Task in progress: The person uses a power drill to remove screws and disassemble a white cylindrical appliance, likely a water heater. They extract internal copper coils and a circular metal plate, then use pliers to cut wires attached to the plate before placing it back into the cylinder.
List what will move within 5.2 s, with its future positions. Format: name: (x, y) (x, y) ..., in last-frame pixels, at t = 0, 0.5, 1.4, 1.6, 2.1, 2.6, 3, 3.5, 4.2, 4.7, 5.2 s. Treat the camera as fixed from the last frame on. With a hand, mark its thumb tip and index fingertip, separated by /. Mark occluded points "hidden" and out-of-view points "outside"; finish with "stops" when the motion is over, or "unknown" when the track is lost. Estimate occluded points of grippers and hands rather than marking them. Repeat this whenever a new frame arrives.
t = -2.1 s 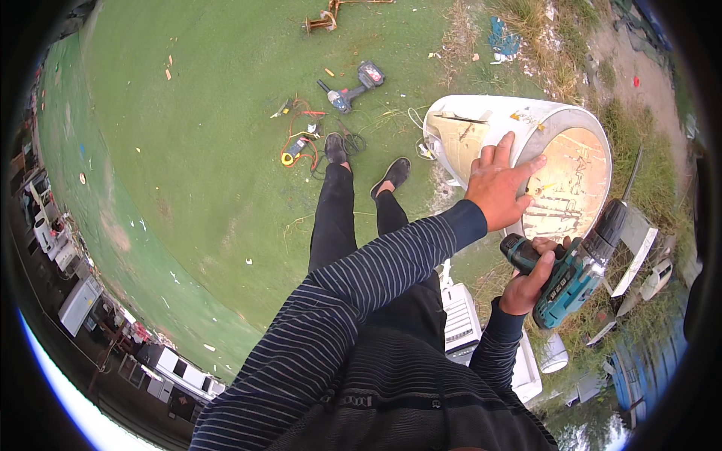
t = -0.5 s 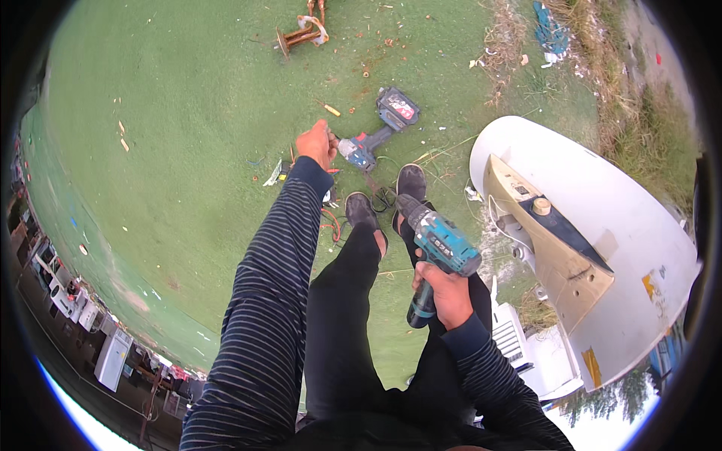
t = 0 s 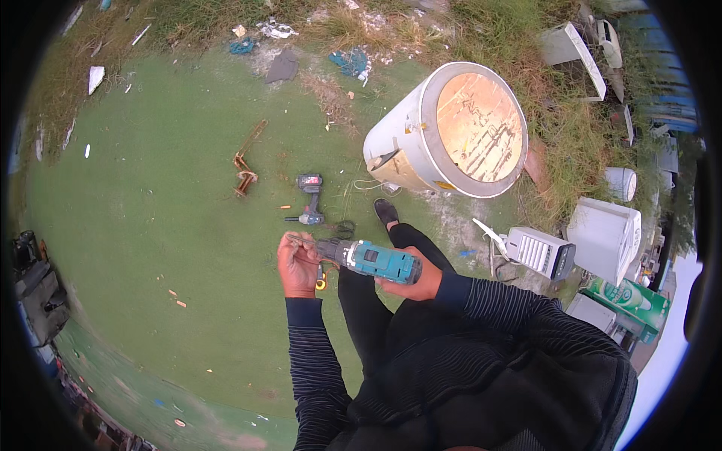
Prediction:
teal cordless drill: (376, 260) (469, 246) (548, 219) (548, 213) (548, 192) (538, 163) (520, 141) (506, 137) (504, 144) (491, 188) (510, 187)
small metal driver bit: (298, 250) (352, 224) (460, 185) (459, 182) hidden hidden hidden hidden hidden hidden hidden
left hand: (295, 239)/(299, 243) (357, 211)/(366, 200) (453, 171)/(463, 168) (451, 171)/(462, 168) (462, 161)/(470, 154) (460, 153)/(463, 144) (461, 167)/(443, 168) (460, 166)/(416, 163) (451, 165)/(407, 159) (413, 185)/(401, 185) (334, 289)/(337, 291)
right hand: (382, 285)/(377, 271) (471, 272)/(467, 255) (540, 241)/(536, 231) (541, 236)/(536, 229) (544, 214)/(539, 200) (542, 187)/(525, 164) (535, 166)/(515, 150) (523, 161)/(520, 150) (523, 164)/(518, 153) (499, 212)/(499, 200) (514, 208)/(514, 191)

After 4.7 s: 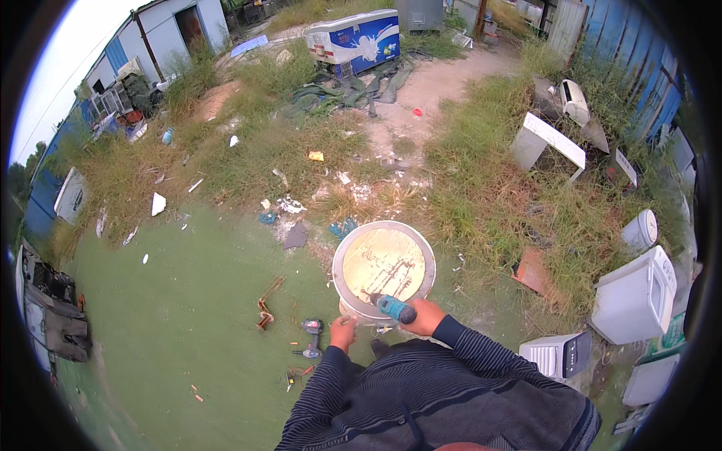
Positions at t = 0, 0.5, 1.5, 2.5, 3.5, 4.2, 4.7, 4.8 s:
teal cordless drill: (394, 308) (397, 303) (392, 260) (373, 232) hidden (220, 133) (223, 103) (223, 98)
left hand: (355, 317)/(351, 319) (311, 397)/(314, 400) outside (258, 365)/(270, 369) (136, 143)/(135, 145) (138, 77)/(137, 73) (158, 66)/(158, 67) (163, 65)/(164, 67)
right hand: (404, 325)/(408, 316) (403, 317)/(406, 304) (405, 276)/(409, 263) (372, 244)/(380, 233) (242, 173)/(251, 173) (216, 134)/(223, 134) (219, 112)/(226, 114) (220, 104)/(226, 107)

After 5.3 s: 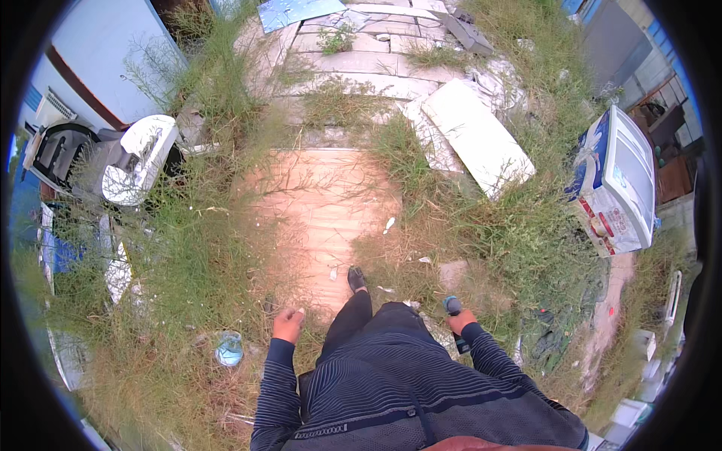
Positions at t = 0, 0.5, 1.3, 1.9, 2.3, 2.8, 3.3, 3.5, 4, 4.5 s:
teal cordless drill: (453, 308) hidden hidden (410, 28) outside outside outside outside outside outside
small metal driver bit: hidden (290, 189) hidden hidden hidden hidden outside hidden hidden hidden
left hand: (304, 310)/(304, 308) (296, 185)/(295, 188) (287, 61)/(287, 65) (316, 20)/(315, 22) (312, 10)/(313, 11) outside outside outside outside outside
right hand: (447, 319)/(456, 320) (423, 172)/(431, 181) (400, 89)/(409, 98) (406, 28)/(411, 31) outside outside outside outside outside outside

